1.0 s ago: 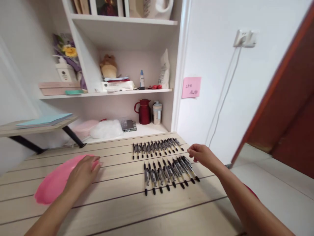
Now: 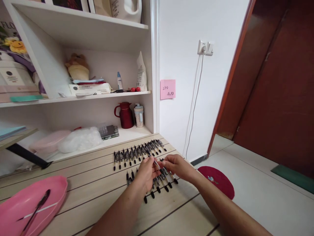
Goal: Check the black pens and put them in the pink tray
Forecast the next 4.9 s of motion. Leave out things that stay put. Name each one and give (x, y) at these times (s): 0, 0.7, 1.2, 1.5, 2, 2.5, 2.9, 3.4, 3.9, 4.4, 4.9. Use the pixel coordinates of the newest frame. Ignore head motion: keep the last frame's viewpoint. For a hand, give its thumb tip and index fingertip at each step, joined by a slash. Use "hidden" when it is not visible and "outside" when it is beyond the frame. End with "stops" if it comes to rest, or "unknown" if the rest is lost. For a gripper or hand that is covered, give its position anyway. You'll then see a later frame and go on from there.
black pen: (158, 167) (139, 169) (138, 168) (139, 168) (139, 169) (140, 170) (141, 170) (140, 171) (138, 170) (141, 169) (141, 169)
clear pen cap: hidden hidden hidden hidden (165, 160) (165, 160) (165, 160) (165, 160) (169, 160) (156, 149) (150, 154)
left hand: (154, 155)/(157, 159) (139, 170)/(143, 168) (138, 171)/(141, 167) (138, 171)/(141, 168) (138, 173)/(141, 167) (139, 174)/(142, 168) (140, 174)/(143, 169) (139, 174)/(142, 169) (137, 173)/(140, 168) (138, 174)/(141, 169) (139, 175)/(142, 170)
right hand: (163, 161)/(167, 168) (167, 159)/(165, 158) (145, 153)/(144, 152) (143, 157)/(143, 154) (142, 158)/(147, 162) (144, 158)/(144, 161) (143, 161)/(144, 161) (143, 163)/(148, 165) (170, 157)/(172, 156) (156, 150)/(157, 150) (149, 155)/(149, 153)

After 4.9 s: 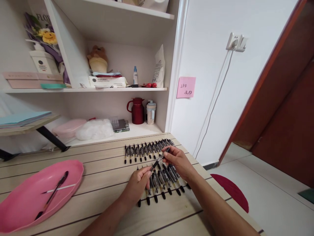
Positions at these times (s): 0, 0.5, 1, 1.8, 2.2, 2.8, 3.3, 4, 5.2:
black pen: (153, 167) (153, 166) (134, 152) (82, 178) (54, 193) stops
black pen: (182, 175) (182, 175) (182, 175) (182, 175) (182, 175) (159, 167) (127, 176) (130, 178) (141, 173)
clear pen cap: (165, 153) (157, 160) hidden hidden hidden hidden hidden hidden hidden
left hand: (152, 173)/(154, 167) (151, 172)/(155, 173) (130, 158)/(132, 155) unknown
right hand: (164, 154)/(163, 151) (156, 162)/(155, 161) (170, 148)/(169, 152) (178, 157)/(180, 161) (184, 169)/(190, 176) (166, 173)/(169, 178) (184, 172)/(182, 167) (186, 173)/(184, 170) (144, 163)/(146, 158)

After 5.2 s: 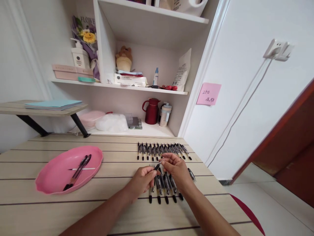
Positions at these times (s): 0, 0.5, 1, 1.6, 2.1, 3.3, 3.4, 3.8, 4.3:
clear pen cap: (191, 174) (191, 174) (191, 174) (191, 174) (191, 174) (190, 161) (182, 157) (169, 160) (166, 165)
left hand: (158, 171)/(161, 176) (159, 172)/(161, 178) (160, 173)/(160, 180) (160, 174)/(160, 182) (159, 174)/(159, 182) (157, 172)/(157, 180) (159, 173)/(158, 182) (158, 175)/(160, 182) (157, 179)/(160, 183)
right hand: (161, 161)/(162, 157) (161, 163)/(161, 164) (162, 163)/(163, 166) (162, 165)/(163, 168) (162, 168)/(160, 166) (188, 165)/(187, 163) (182, 157)/(182, 157) (171, 159)/(172, 158) (165, 165)/(164, 163)

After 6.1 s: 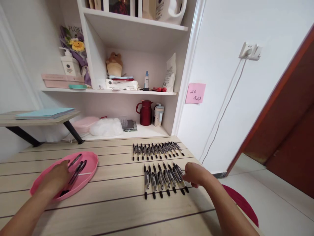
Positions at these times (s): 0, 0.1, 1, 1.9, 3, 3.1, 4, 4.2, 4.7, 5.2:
black pen: (82, 167) (75, 167) (65, 179) stops
black pen: (181, 178) (181, 178) (133, 171) (140, 173) (146, 175) stops
right hand: (187, 180)/(191, 185) (187, 185)/(193, 190) (186, 172)/(184, 170) (183, 172)/(180, 170) (152, 165)/(150, 163) (151, 165)/(150, 165) (155, 163)/(151, 160) (152, 164)/(149, 164) stops

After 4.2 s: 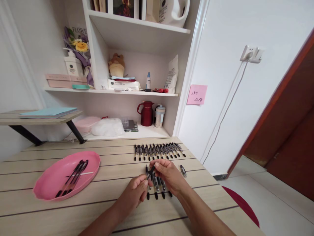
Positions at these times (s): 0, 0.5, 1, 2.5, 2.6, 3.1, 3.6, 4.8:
clear pen cap: (183, 170) (183, 170) (183, 170) (183, 170) (183, 170) (183, 170) (183, 170) (161, 154)
left hand: (149, 180)/(151, 186) (150, 180)/(151, 186) (149, 180)/(152, 183) (147, 179)/(150, 180) (147, 179)/(150, 179) (146, 178)/(150, 179) (146, 177)/(150, 179) (145, 176)/(147, 183)
right hand: (156, 164)/(152, 164) (154, 164)/(151, 164) (154, 166)/(151, 163) (155, 169)/(154, 165) (154, 169)/(156, 170) (155, 167)/(154, 166) (155, 168)/(155, 167) (163, 153)/(163, 151)

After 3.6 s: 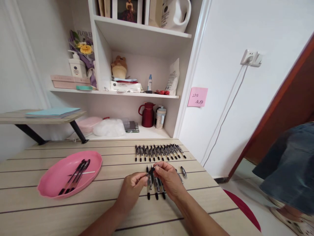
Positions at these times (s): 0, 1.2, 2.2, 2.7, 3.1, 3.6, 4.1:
black pen: (150, 172) (149, 171) (149, 171) (121, 152) (104, 159) (81, 169) (81, 169)
clear pen cap: (184, 172) (162, 155) (154, 166) hidden hidden hidden hidden
left hand: (147, 177)/(151, 179) (146, 176)/(148, 183) (145, 178)/(149, 184) (118, 159)/(119, 157) unknown
right hand: (156, 168)/(156, 167) (164, 153)/(164, 152) (152, 168)/(151, 167) (164, 158)/(160, 159) (171, 153)/(169, 155) (182, 175)/(184, 178) (186, 189)/(189, 192)

